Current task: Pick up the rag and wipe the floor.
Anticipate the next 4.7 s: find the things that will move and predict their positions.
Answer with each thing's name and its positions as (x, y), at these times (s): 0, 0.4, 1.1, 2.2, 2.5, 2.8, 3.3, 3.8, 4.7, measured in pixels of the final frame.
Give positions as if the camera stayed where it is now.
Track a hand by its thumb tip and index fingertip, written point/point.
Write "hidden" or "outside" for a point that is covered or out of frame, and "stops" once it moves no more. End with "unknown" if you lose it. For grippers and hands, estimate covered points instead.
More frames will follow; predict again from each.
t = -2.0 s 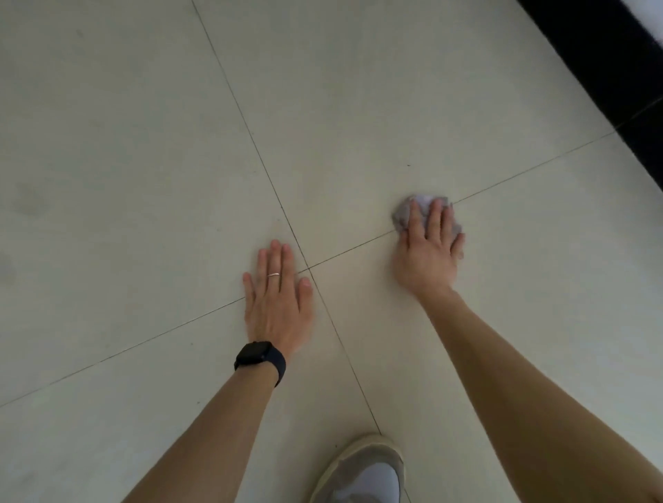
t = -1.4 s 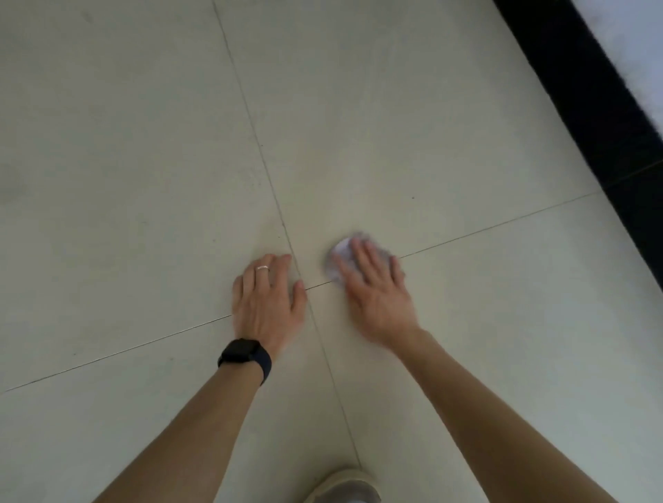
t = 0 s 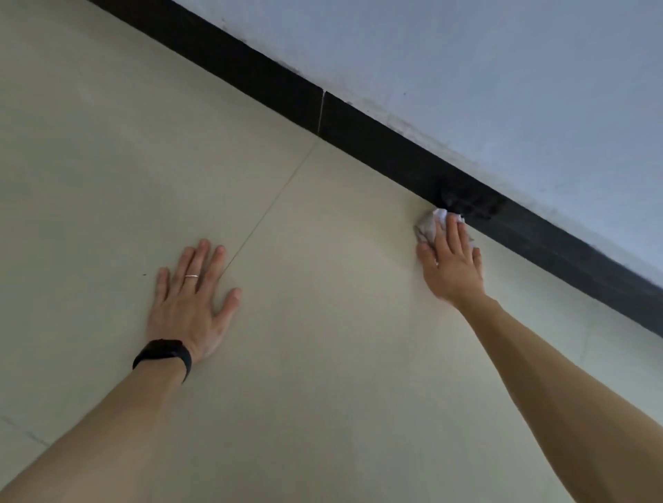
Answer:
small grey rag: (442, 229) (380, 397) (367, 404) (223, 237) (331, 176) (201, 100) (177, 182) (65, 364) (171, 301)
left hand: (232, 289)/(215, 248) (301, 369)/(295, 330) (311, 432)/(302, 368) (128, 158)/(133, 122) (125, 158)/(130, 120) (125, 160)/(131, 122) (123, 158)/(131, 123) (124, 162)/(130, 127) (56, 288)/(58, 248)
right hand: (424, 244)/(441, 218) (367, 433)/(358, 391) (351, 428)/(348, 387) (198, 255)/(211, 221) (309, 172)/(339, 164) (188, 115)/(196, 91) (168, 203)/(162, 174) (66, 401)/(28, 367) (157, 332)/(161, 290)

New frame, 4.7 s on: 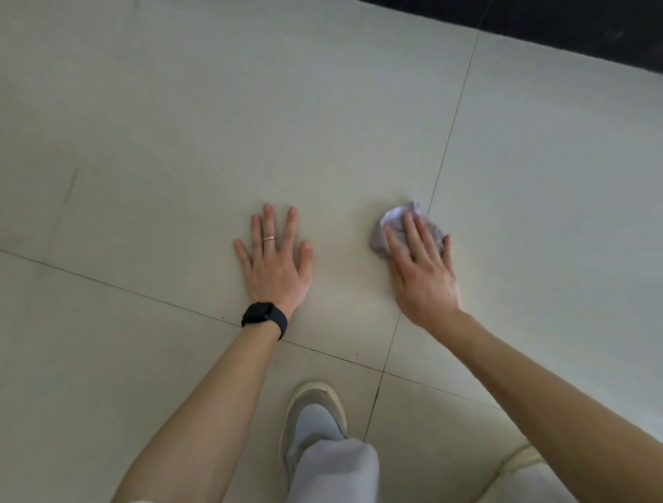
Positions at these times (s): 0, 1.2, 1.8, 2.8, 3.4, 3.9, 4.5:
small grey rag: (405, 231) (287, 220) (291, 67) outside (160, 78) (135, 145) (121, 286)
left hand: (302, 245)/(288, 213) (225, 202)/(214, 176) (191, 139)/(167, 106) (189, 142)/(154, 116) (185, 142)/(142, 109) (66, 294)/(39, 280) (74, 293)/(45, 277)
right hand: (398, 260)/(394, 223) (299, 248)/(271, 225) (297, 89)/(280, 60) (196, 12)/outside (168, 100)/(147, 76) (144, 171)/(122, 144) (144, 301)/(108, 301)

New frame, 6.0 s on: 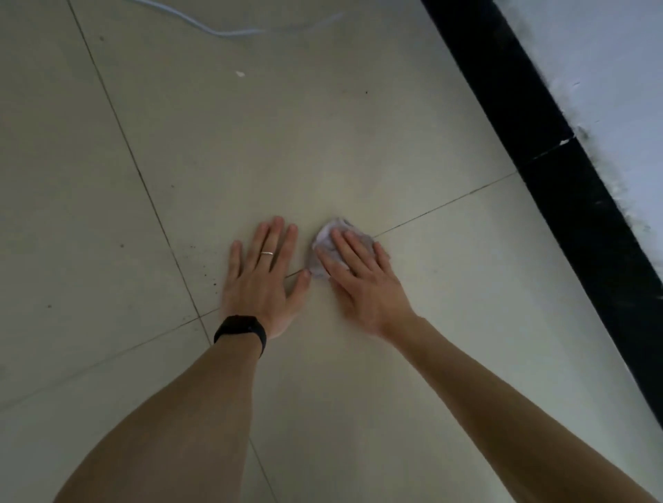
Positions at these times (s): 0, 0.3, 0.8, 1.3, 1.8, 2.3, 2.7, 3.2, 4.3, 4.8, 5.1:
small grey rag: (342, 248) (510, 197) (525, 220) (474, 136) (452, 104) (376, 122) (353, 147) (291, 329) (231, 304) (185, 205) (239, 156)
left hand: (303, 269)/(287, 225) (301, 268)/(287, 226) (300, 269)/(287, 225) (300, 269)/(285, 226) (302, 269)/(286, 226) (301, 269)/(285, 225) (302, 270)/(286, 227) (224, 305)/(214, 259) (137, 328)/(112, 293) stops
right hand: (337, 282)/(323, 250) (494, 202)/(518, 183) (509, 229)/(530, 209) (460, 145)/(476, 122) (433, 112)/(450, 91) (359, 138)/(370, 111) (344, 167)/(346, 138) (290, 363)/(274, 324) (231, 336)/(214, 296) (187, 231)/(168, 194) (227, 177)/(229, 142)

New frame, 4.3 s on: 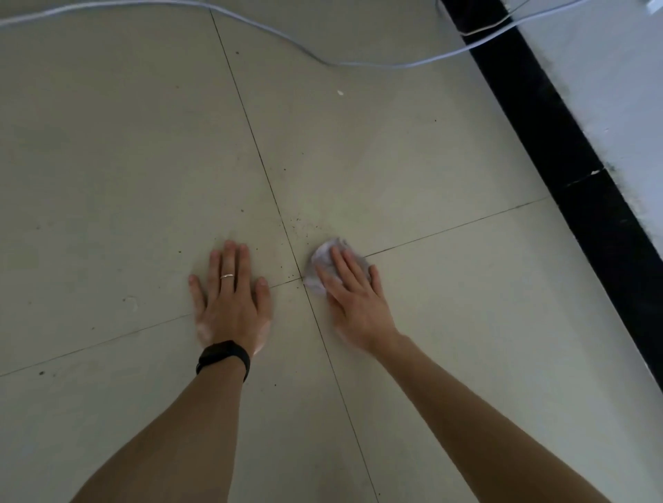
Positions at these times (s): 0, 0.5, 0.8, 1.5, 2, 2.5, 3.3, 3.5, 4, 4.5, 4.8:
small grey rag: (335, 267) (300, 183) (342, 153) (410, 427) outside outside hidden hidden hidden hidden hidden
left hand: (255, 277)/(237, 245) (256, 279)/(235, 246) (258, 280)/(236, 246) (270, 296)/(253, 263) outside outside unknown
right hand: (334, 293)/(320, 259) (298, 204)/(287, 173) (330, 168)/(334, 141) (409, 465)/(392, 417) outside outside unknown

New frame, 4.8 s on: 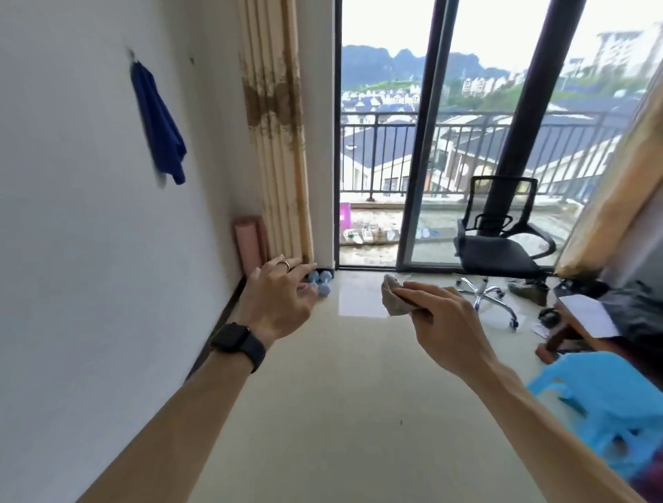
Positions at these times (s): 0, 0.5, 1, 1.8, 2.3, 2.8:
small grey rag: (398, 296) (500, 285) (573, 323) (612, 351) (632, 377) (628, 386)
left hand: (314, 286)/(314, 265) (435, 265)/(437, 254) (510, 282)/(517, 278) (582, 324)/(587, 328) (599, 358)/(610, 357) (601, 375)/(613, 371)
right hand: (419, 309)/(394, 292) (511, 298)/(497, 279) (581, 335)/(573, 318) (620, 356)/(609, 349) (636, 385)/(636, 378) (611, 385)/(630, 388)

